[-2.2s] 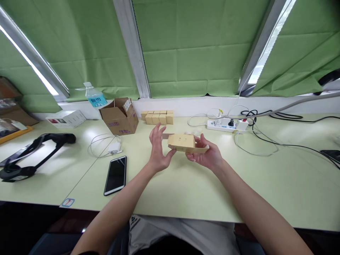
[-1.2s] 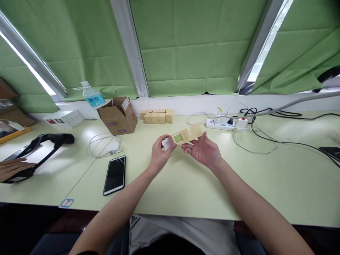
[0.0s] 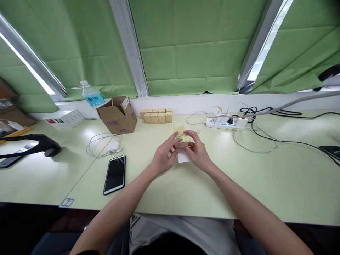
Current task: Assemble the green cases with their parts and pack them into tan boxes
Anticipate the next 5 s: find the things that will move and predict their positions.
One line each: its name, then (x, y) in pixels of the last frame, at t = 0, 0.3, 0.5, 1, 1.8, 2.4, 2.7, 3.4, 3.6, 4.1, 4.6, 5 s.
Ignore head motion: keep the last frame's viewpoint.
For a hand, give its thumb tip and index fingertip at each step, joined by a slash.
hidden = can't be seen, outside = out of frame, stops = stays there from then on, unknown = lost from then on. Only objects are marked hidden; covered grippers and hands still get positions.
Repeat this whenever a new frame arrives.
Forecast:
small tan cardboard box with green label: (180, 141) (179, 142) (182, 142) (181, 140) (179, 139) (182, 140) (184, 139) (153, 136) stops
green case: hidden hidden hidden hidden hidden hidden hidden (198, 146) (198, 146) (198, 145) (189, 148) (189, 148)
small gold metal part: hidden hidden hidden hidden hidden hidden hidden (177, 144) (177, 144) (177, 144) (182, 142) (186, 140)
left hand: (177, 149)/(182, 141) (173, 148)/(175, 147) (174, 152)/(179, 150) (175, 148)/(178, 142) (175, 146)/(173, 135) (176, 147)/(177, 140) (179, 148)/(174, 133) (155, 142)/(148, 132) (156, 137)/(145, 125) (175, 142)/(177, 143) (176, 144)/(178, 145) (188, 143)/(183, 138)
right hand: (181, 144)/(184, 132) (183, 143)/(180, 137) (187, 138)/(184, 133) (186, 139)/(183, 135) (180, 150)/(182, 137) (183, 145)/(184, 138) (180, 148)/(192, 131) (205, 137)/(204, 129) (206, 136)/(204, 130) (196, 151)/(198, 142) (187, 152)/(187, 144) (190, 140)/(189, 141)

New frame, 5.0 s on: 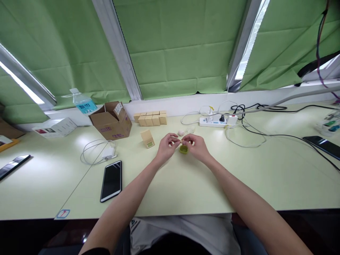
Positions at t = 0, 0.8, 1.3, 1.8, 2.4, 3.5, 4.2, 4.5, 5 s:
green case: (183, 149) (173, 143) (176, 146) (177, 147) (178, 148) (180, 148) stops
left hand: (182, 143)/(178, 139) (173, 148)/(175, 135) (176, 151)/(178, 140) stops
right hand: (184, 141)/(183, 141) (183, 144)/(179, 143) (184, 144)/(180, 147) (183, 144)/(181, 147) (182, 147)/(179, 148) (178, 148)/(179, 145) stops

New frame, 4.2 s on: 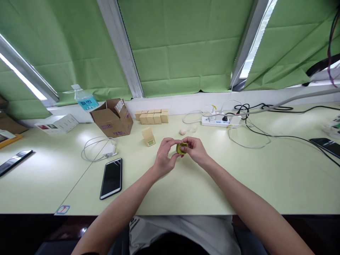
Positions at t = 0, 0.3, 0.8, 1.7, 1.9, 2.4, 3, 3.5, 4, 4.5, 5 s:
green case: (181, 148) (181, 148) (181, 149) (169, 139) (169, 138) (174, 143) (177, 144) (178, 145) (179, 146) (178, 145) (177, 144)
pinkish-white rounded insert: (182, 132) (182, 132) (182, 132) hidden hidden (185, 139) (184, 145) (184, 144) (184, 143) (182, 142) (182, 141)
left hand: (179, 152)/(182, 143) (178, 151)/(181, 142) (179, 151)/(181, 144) (172, 143)/(167, 134) (172, 143)/(167, 133) (177, 147)/(176, 137) (181, 151)/(179, 139) (182, 150)/(178, 140) (182, 149)/(178, 142) (181, 148)/(176, 140) (181, 148)/(176, 139)
right hand: (178, 148)/(180, 146) (177, 147)/(179, 145) (178, 149)/(180, 147) (183, 135)/(181, 128) (181, 133)/(179, 131) (183, 140)/(183, 135) (182, 146)/(181, 143) (180, 144)/(180, 143) (180, 144)/(181, 140) (180, 143)/(179, 139) (180, 141)/(178, 138)

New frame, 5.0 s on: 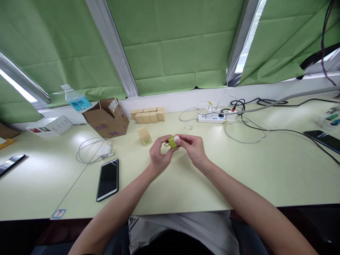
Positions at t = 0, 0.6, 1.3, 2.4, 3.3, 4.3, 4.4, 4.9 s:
left hand: (177, 146)/(171, 138) (179, 145)/(173, 136) (171, 142)/(178, 146) (171, 143)/(176, 150) (172, 143)/(179, 142) (173, 147)/(171, 136) (174, 147)/(172, 137) (173, 147)/(175, 137)
right hand: (175, 139)/(174, 136) (175, 139)/(175, 135) (176, 147)/(169, 141) (177, 145)/(171, 141) (180, 145)/(172, 141) (172, 145)/(175, 141) (172, 145)/(176, 140) (173, 145)/(175, 143)

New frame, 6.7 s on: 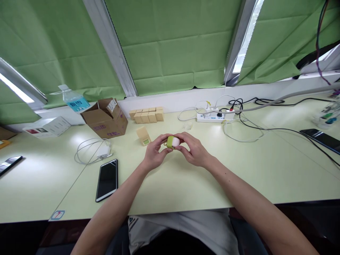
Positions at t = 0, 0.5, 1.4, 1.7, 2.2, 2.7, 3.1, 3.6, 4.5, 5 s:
pinkish-white rounded insert: (176, 142) (177, 143) (176, 143) (176, 143) (177, 143) (176, 144) (176, 143) (177, 142) (182, 133) (178, 140)
left hand: (173, 149)/(172, 136) (174, 151)/(174, 138) (169, 139)/(176, 141) (170, 138)/(177, 139) (171, 139)/(176, 139) (170, 141)/(177, 140) (169, 140)/(178, 141) (175, 144)/(175, 135) (164, 137)/(174, 136) (168, 138)/(174, 139)
right hand: (176, 147)/(172, 138) (177, 149)/(173, 141) (176, 146)/(171, 137) (173, 147)/(171, 138) (174, 146)/(173, 140) (174, 148)/(172, 140) (174, 147)/(171, 139) (173, 146)/(174, 140) (180, 136)/(181, 129) (175, 143)/(176, 139)

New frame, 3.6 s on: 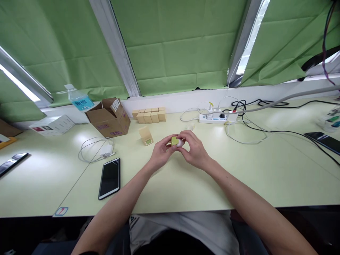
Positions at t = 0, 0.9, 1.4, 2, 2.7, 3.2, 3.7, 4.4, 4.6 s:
pinkish-white rounded insert: (180, 142) (185, 133) (181, 140) (179, 142) (179, 140) stops
left hand: (177, 144)/(178, 135) (167, 137)/(176, 136) (171, 138)/(176, 139) (175, 139)/(178, 139) stops
right hand: (176, 146)/(176, 140) (183, 136)/(184, 129) (178, 143)/(179, 140) (175, 142)/(177, 144) (174, 141)/(175, 142) (175, 139)/(173, 141) stops

